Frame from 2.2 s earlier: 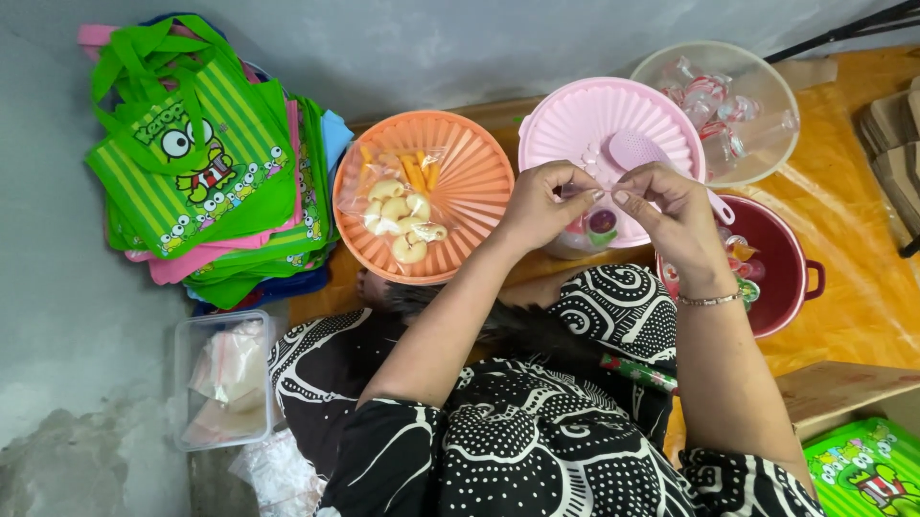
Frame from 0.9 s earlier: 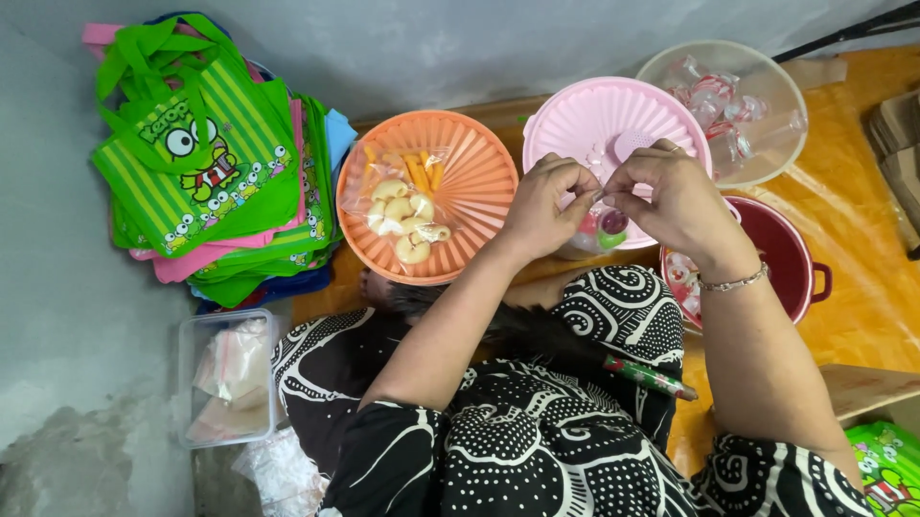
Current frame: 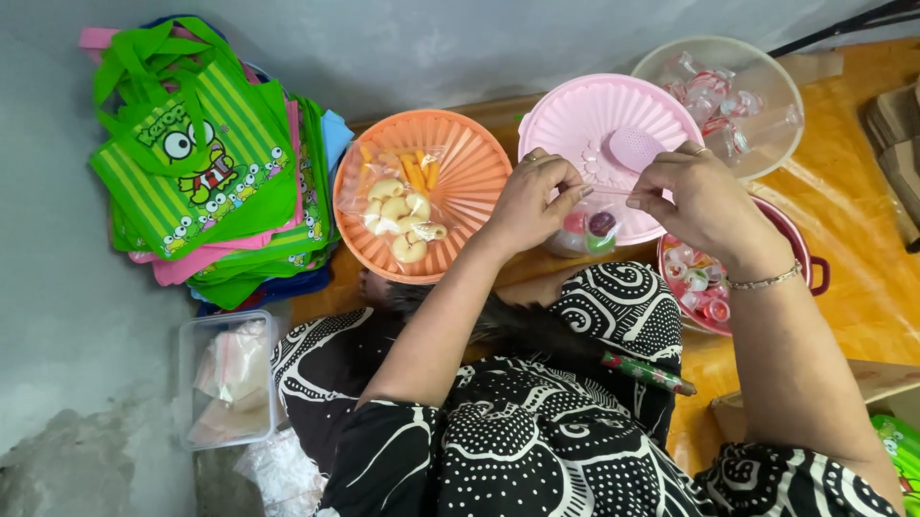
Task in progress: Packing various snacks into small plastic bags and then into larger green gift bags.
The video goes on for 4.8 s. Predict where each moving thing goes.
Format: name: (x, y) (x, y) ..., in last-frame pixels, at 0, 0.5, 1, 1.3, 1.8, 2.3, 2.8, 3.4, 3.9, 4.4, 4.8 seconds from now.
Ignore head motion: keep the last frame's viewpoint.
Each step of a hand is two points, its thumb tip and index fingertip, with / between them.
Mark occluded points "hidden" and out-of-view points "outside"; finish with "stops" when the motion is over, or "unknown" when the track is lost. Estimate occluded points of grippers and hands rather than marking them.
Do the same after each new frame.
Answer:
small clear bag of jelly cups: (591, 223) (594, 226) (588, 191) (581, 211) (585, 242) (559, 264) (551, 282) (511, 241) (486, 186) (477, 197) (476, 194)
left hand: (585, 190)/(569, 198) (589, 193)/(583, 195) (588, 181)/(588, 184) (588, 233)/(590, 179) (583, 266)/(574, 247) (551, 281)/(548, 268) (545, 305)/(542, 287) (495, 300)/(469, 248) (375, 269)/(351, 244) (397, 268)/(371, 236) (228, 317)/(229, 314)
right hand: (630, 202)/(639, 198) (650, 204)/(654, 203) (612, 211)/(619, 160) (611, 201)/(610, 202) (606, 206)/(605, 204) (555, 230)/(557, 217) (539, 241)/(538, 242) (513, 213)/(505, 216) (484, 164)/(499, 128) (472, 233)/(466, 191) (407, 321)/(418, 323)

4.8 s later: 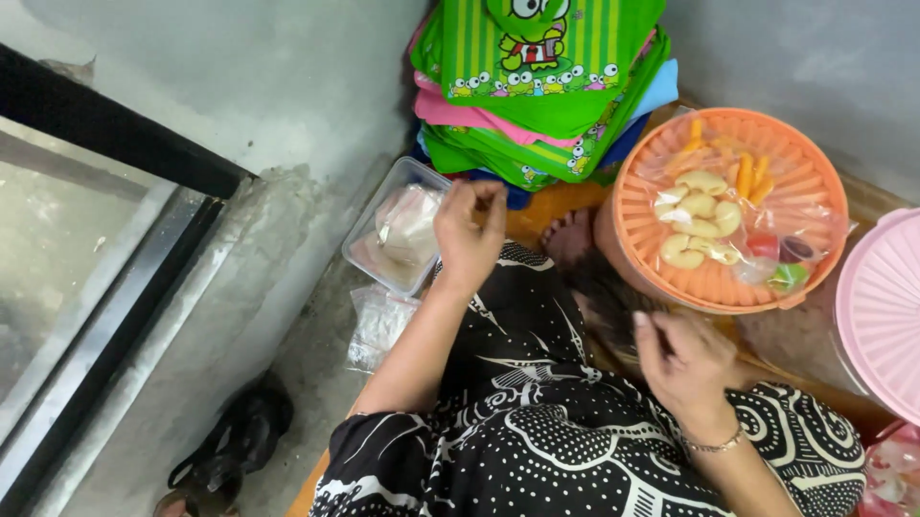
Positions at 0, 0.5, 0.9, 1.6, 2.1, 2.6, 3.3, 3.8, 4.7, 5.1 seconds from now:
green Keroppi gift bag: (532, 29) (538, 26) (540, 31) (532, 158) (757, 224) outside outside outside outside outside
feather duster: (621, 309) (621, 309) (621, 309) (621, 309) (621, 309) (621, 309) (858, 500) outside outside outside
left hand: (496, 195)/(501, 194) (490, 92)/(455, 80) (475, 81)/(467, 83) (465, 216)/(459, 180) (626, 272)/(629, 215) (919, 370)/(902, 338) (864, 330)/outside outside (850, 448)/outside (849, 454)/outside
right hand: (641, 317)/(646, 326) (559, 135)/(613, 98) (615, 70)/(640, 63) (671, 230)/(687, 219) outside outside outside outside outside outside

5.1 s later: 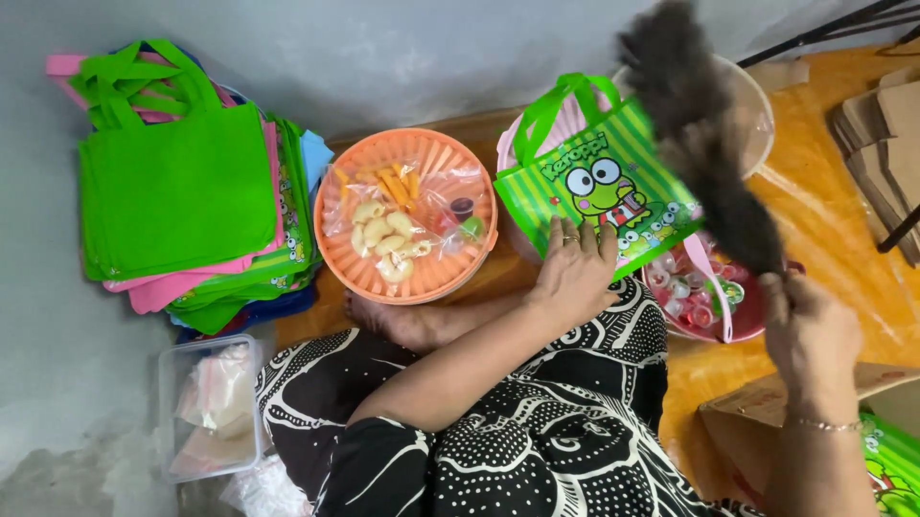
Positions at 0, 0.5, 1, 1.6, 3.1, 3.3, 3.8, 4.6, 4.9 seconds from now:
green Keroppi gift bag: (601, 190) (696, 104) (581, 166) (582, 169) (599, 177) (609, 177) (584, 171) (592, 181) (636, 186)
feather duster: (707, 155) (831, 159) (607, 201) (678, 162) (765, 184) (847, 196) (686, 220) (742, 136) (592, 128)
left hand: (619, 302)/(606, 225) (587, 192)/(596, 163) (556, 231)/(520, 189) (611, 270)/(569, 231) (565, 195)/(569, 220) (549, 176)/(550, 184) (585, 217)/(567, 184) (597, 200)/(584, 203) (602, 207)/(592, 199)
right hand: (768, 279)/(777, 307) (809, 292)/(808, 332) (680, 335)/(682, 272) (734, 299)/(731, 241) (799, 320)/(788, 323) (790, 343)/(778, 371) (727, 355)/(728, 355) (637, 248)/(660, 251) (582, 251)/(588, 270)

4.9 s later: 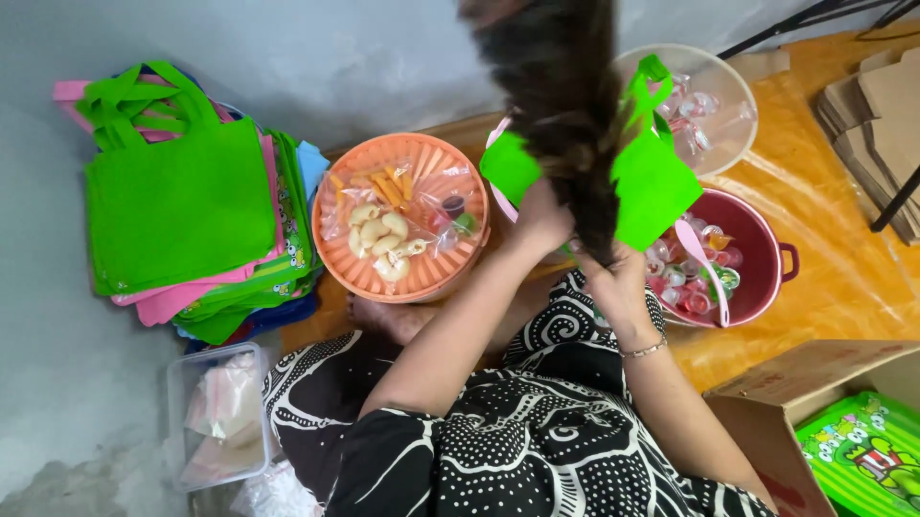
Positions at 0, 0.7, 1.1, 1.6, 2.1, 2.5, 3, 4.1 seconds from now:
green Keroppi gift bag: (621, 180) (582, 175) (584, 173) (564, 165) (582, 171) (582, 172) (580, 191) (610, 180)
feather duster: (568, 122) (697, 181) (720, 115) (611, 127) (751, 140) (751, 161) (630, 179) (630, 235)
left hand: (589, 201)/(579, 194) (587, 203)/(572, 182) (591, 205)/(573, 196) (596, 204)/(567, 174) (585, 264)/(620, 239) (582, 287)/(620, 237) (543, 141)/(514, 105) (568, 238)/(583, 231)
right hand: (572, 245)/(580, 263) (680, 310)/(664, 327) (620, 221)/(662, 189) (584, 241)/(590, 255) (702, 263)/(690, 287) (760, 256)/(771, 278) (669, 276)/(683, 296) (712, 298)/(740, 318)

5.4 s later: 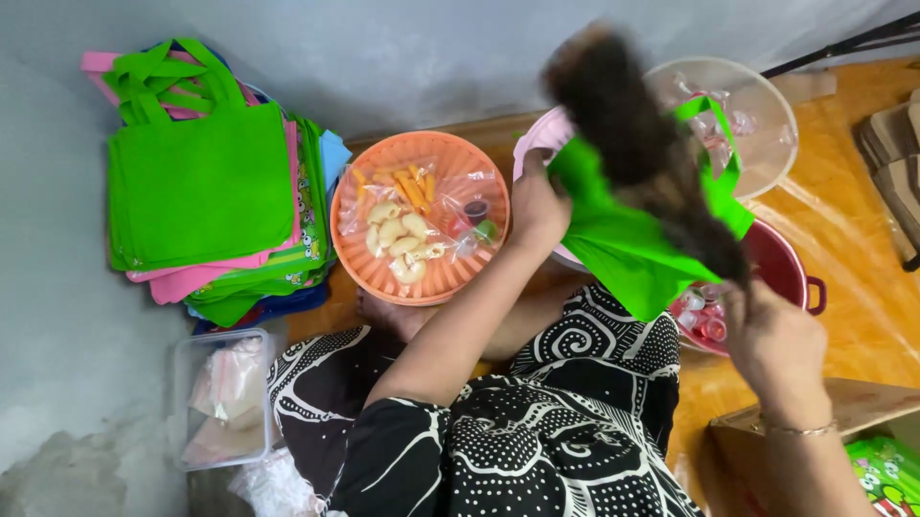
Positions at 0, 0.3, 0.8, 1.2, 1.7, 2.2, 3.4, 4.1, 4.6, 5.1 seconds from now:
green Keroppi gift bag: (643, 227) (646, 211) (618, 207) (647, 175) (631, 217) (628, 222) (628, 213) (605, 233) (600, 255) (676, 263)
feather duster: (658, 169) (802, 187) (738, 185) (855, 174) (642, 238) (624, 212) (821, 363) stops
left hand: (551, 177)/(547, 152) (569, 199)/(572, 160) (637, 339)/(664, 245) (644, 219)/(654, 193) (585, 208)/(571, 139) (610, 248)/(596, 229) (602, 275)/(609, 276) (619, 303)/(609, 270) (634, 274)/(612, 267) (576, 249)/(553, 257)
right hand: (723, 288)/(741, 310) (805, 279)/(803, 315) (764, 306)/(782, 344) (858, 291)/(842, 309) (692, 325)/(711, 344) (696, 321)/(711, 321) (769, 299)/(745, 335) (675, 260)/(679, 247) (634, 285)/(667, 290) (817, 284)/(830, 305)

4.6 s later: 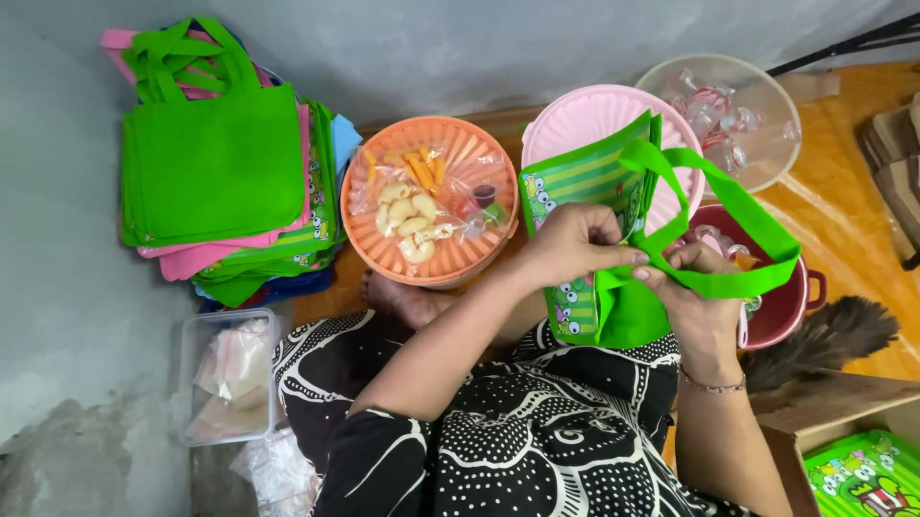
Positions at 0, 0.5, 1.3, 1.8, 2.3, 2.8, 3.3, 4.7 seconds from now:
green Keroppi gift bag: (604, 237) (677, 245) (679, 251) (673, 266) (694, 291) (677, 292) (686, 298) (707, 28)
left hand: (636, 254)/(614, 248) (581, 227)/(559, 234) (646, 254)/(675, 243) (648, 280)/(671, 266) (608, 288)/(630, 264) (608, 269)/(597, 288) (616, 285)/(595, 288) (636, 115)/(653, 59)
right hand: (636, 267)/(668, 273) (814, 271)/(826, 290) (894, 359)/(853, 331) (677, 281)/(684, 257) (832, 415)/(812, 348) (743, 342)/(740, 351) (755, 351)/(745, 360) unknown

